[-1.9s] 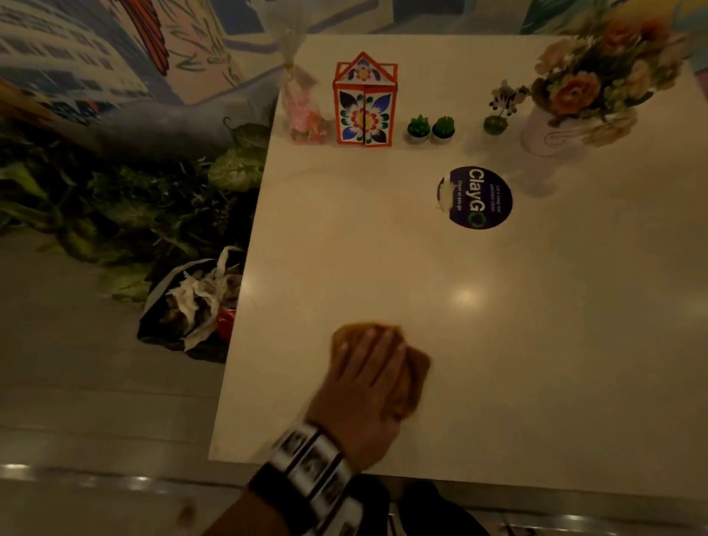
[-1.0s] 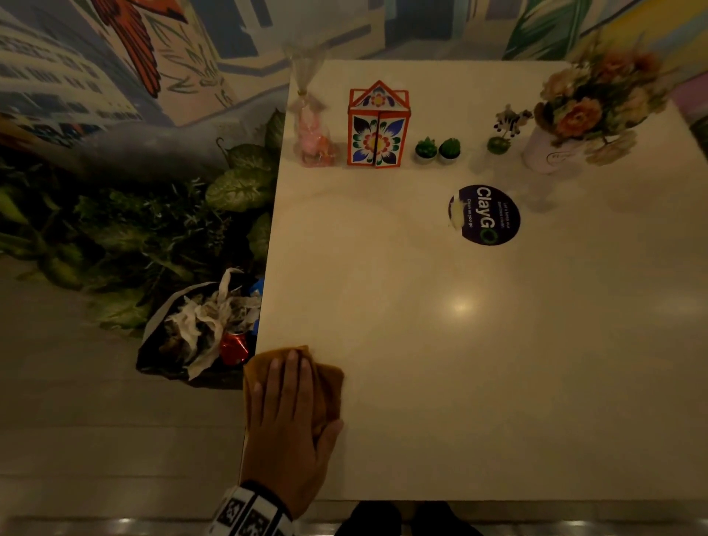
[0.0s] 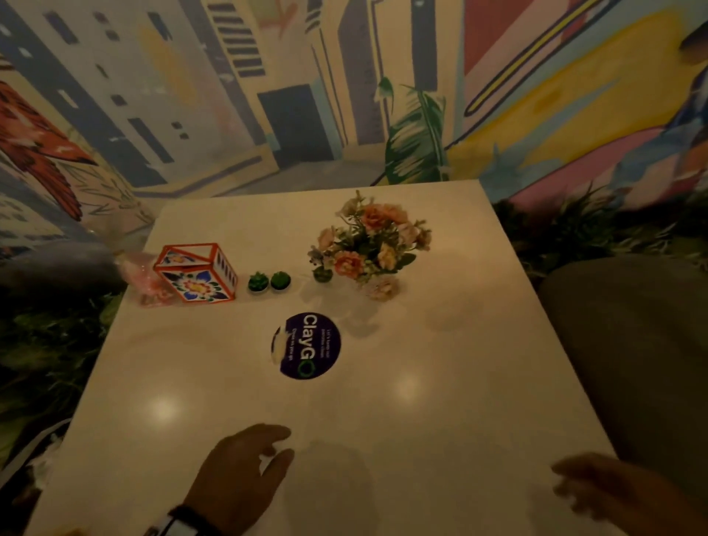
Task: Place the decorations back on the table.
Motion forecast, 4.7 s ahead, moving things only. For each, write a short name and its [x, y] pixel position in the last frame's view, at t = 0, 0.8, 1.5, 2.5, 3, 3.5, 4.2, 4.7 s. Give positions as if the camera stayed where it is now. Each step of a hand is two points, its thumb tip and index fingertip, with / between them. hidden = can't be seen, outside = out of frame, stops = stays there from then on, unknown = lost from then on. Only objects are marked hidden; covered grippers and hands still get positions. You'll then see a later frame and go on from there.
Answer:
vase of peach flowers: [371, 249] [369, 248] [398, 267] [446, 327] [457, 332] [458, 338] [462, 334] [462, 334]

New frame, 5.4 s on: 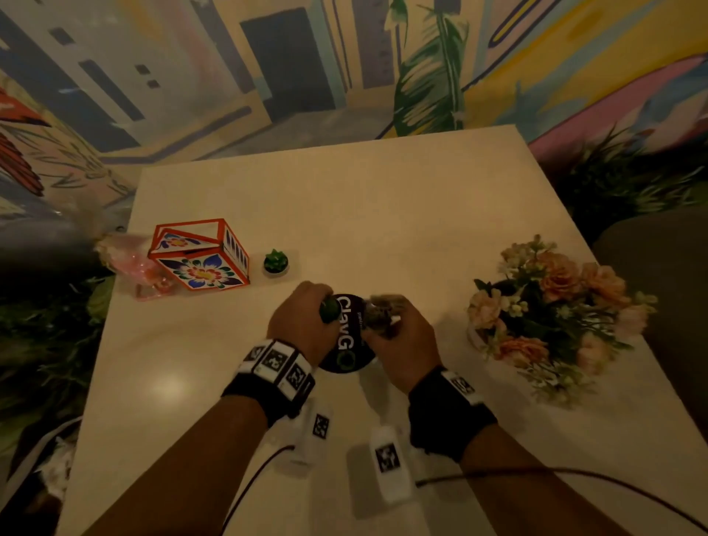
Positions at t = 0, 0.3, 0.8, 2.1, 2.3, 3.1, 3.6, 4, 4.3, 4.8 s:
small zebra figurine on green base: [381, 317] [423, 340] [433, 339] stops
small green succulent: [330, 308] [379, 342] [386, 342] stops
small green succulent: [275, 262] [275, 262] [275, 262] hidden hidden hidden [331, 357] stops
red floral house-shaped box: [200, 255] [200, 255] [200, 255] [200, 255] [200, 255] [200, 255] [200, 255] [200, 255] [207, 254] [230, 277]
left hand: [337, 311]/[328, 283] [386, 350]/[381, 322] [394, 353]/[386, 325] unknown
right hand: [360, 327]/[369, 302] [407, 349]/[410, 325] [417, 348]/[420, 331] unknown

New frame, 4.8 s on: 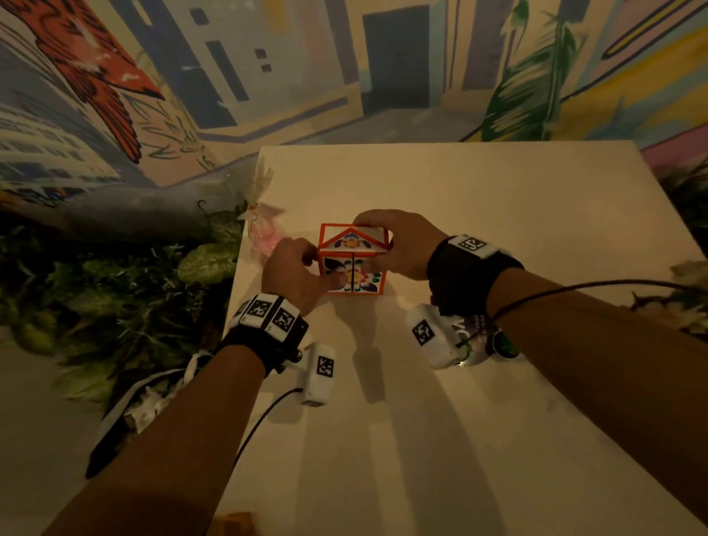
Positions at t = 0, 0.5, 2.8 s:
red floral house-shaped box: [353, 259] [387, 309] [412, 328]
left hand: [345, 276]/[320, 258] [381, 340]/[372, 288] unknown
right hand: [361, 264]/[355, 225] [403, 326]/[395, 274] unknown

